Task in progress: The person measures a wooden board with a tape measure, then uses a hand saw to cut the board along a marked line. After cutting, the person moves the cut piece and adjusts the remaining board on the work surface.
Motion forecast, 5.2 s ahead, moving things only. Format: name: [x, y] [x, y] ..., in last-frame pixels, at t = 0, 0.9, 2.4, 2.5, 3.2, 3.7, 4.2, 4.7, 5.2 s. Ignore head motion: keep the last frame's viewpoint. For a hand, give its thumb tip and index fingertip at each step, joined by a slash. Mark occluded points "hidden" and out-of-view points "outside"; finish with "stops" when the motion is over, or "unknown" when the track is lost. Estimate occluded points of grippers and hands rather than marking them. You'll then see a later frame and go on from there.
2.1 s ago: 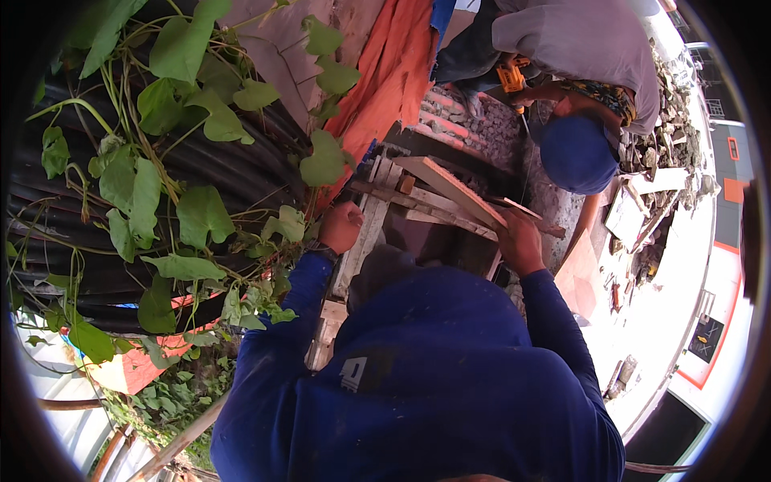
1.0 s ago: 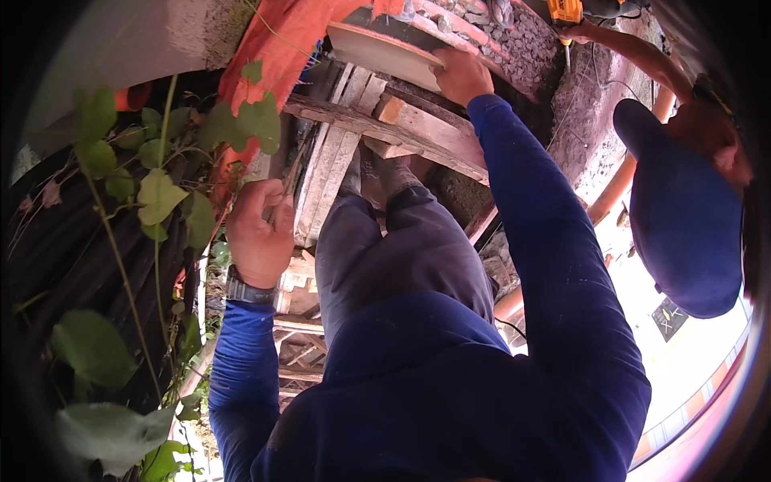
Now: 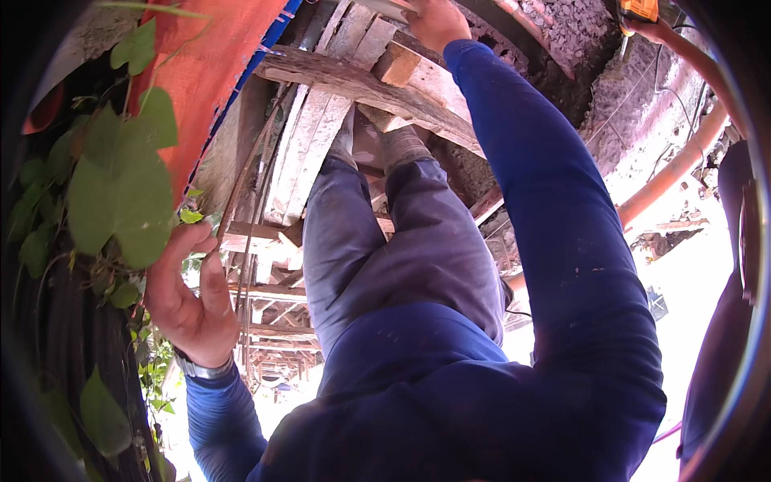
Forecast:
small plywood board: [385, 6] [390, 4] [386, 9] [390, 10] [359, 5] [367, 10] [377, 12] stops
left hand: [209, 254]/[197, 227] [237, 281]/[215, 238] [328, 121]/[317, 98] [328, 120]/[318, 98] [332, 118]/[313, 92] [333, 120]/[307, 95] [330, 121]/[307, 99] [331, 121]/[309, 95] [329, 122]/[310, 92]
right hand: [412, 18]/[411, 15] [402, 13]/[402, 7] [425, 32]/[430, 14] [428, 33]/[433, 15] [423, 41]/[425, 33] [429, 33]/[424, 36] stops

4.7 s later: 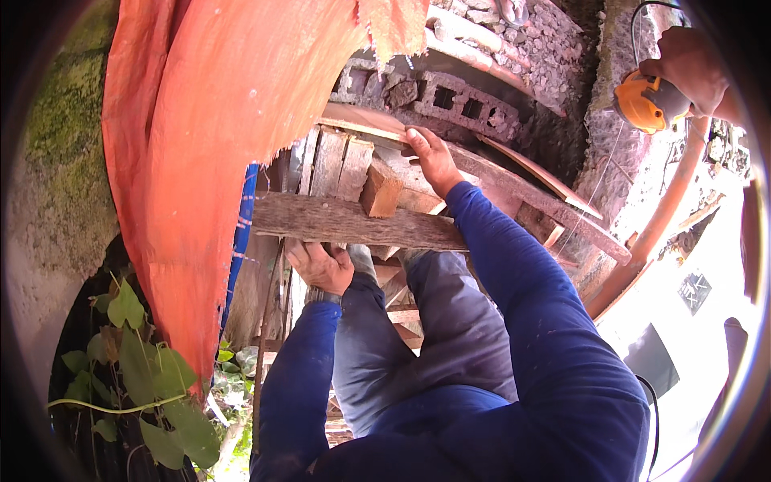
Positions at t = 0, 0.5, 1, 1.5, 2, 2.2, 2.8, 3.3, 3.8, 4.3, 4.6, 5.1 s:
small plywood board: [361, 122] [360, 121] [361, 117] [371, 109] [381, 103] [384, 99] [385, 106] [379, 96] [362, 103] [349, 108] [330, 113] [377, 126]
left hand: [336, 244]/[308, 224] [334, 245]/[309, 220] [333, 245]/[310, 222] [336, 236]/[317, 219] [336, 237]/[321, 216] [336, 237]/[322, 216] [335, 235]/[321, 216] [333, 235]/[321, 219] [333, 235]/[320, 217] [383, 267]/[384, 255] [435, 159]/[418, 139] [383, 141]/[375, 121]
right hand: [409, 131]/[406, 130] [407, 132]/[406, 129] [410, 126]/[409, 127] [417, 113]/[410, 121] [424, 109]/[416, 115] [424, 107]/[416, 112] [419, 111]/[414, 115] [429, 103]/[432, 105] [418, 117]/[417, 117] [414, 123]/[416, 121] [410, 141]/[411, 126] [427, 188]/[438, 166]

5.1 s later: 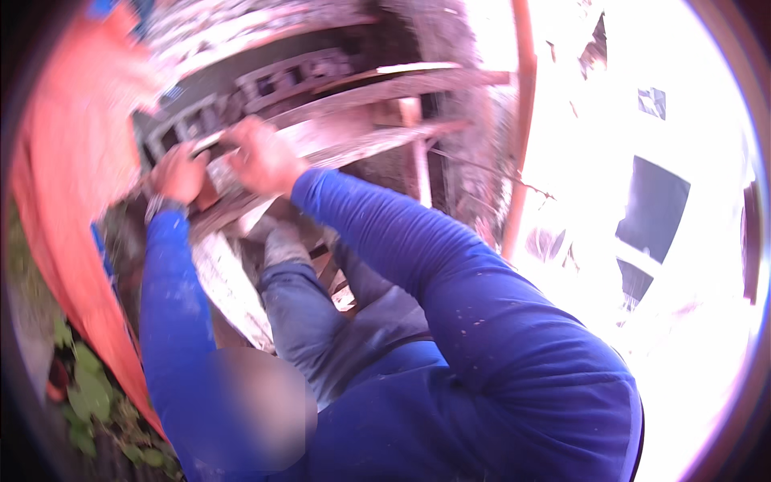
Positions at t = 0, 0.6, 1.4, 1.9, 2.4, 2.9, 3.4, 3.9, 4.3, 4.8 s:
small plywood board: [199, 145] [208, 139] [189, 145] [184, 146] [182, 147] [188, 151] [212, 150] [202, 146] [178, 157] [189, 149]
metal nail: hidden hidden hidden hidden hidden hidden hidden hidden [536, 192] [368, 171]
left hand: [207, 152]/[198, 143] [183, 150]/[178, 140] [165, 155]/[160, 146] [161, 165]/[153, 147] [154, 169]/[144, 146] [172, 169]/[163, 156] [195, 168]/[189, 154] [210, 163]/[186, 148] [221, 158]/[198, 140] [231, 160]/[197, 145]
right hand: [236, 158]/[234, 136] [467, 257]/[466, 254] [526, 256]/[535, 243] [532, 249]/[532, 236] [510, 235]/[507, 232] [496, 244]/[495, 244] [510, 247]/[509, 245] [551, 252]/[552, 252] [549, 207]/[553, 212] [374, 193]/[382, 188]

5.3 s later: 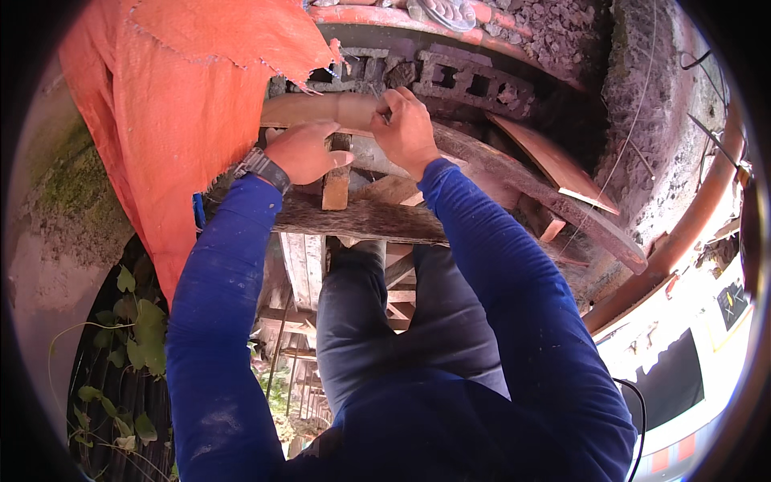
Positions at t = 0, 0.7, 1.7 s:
small plywood board: [319, 112] [317, 114] [325, 134]
left hand: [347, 157]/[331, 125] [291, 159]/[276, 121] [303, 161]/[281, 117]
right hand: [380, 118]/[382, 112] [365, 113]/[366, 110] [334, 90]/[333, 86]

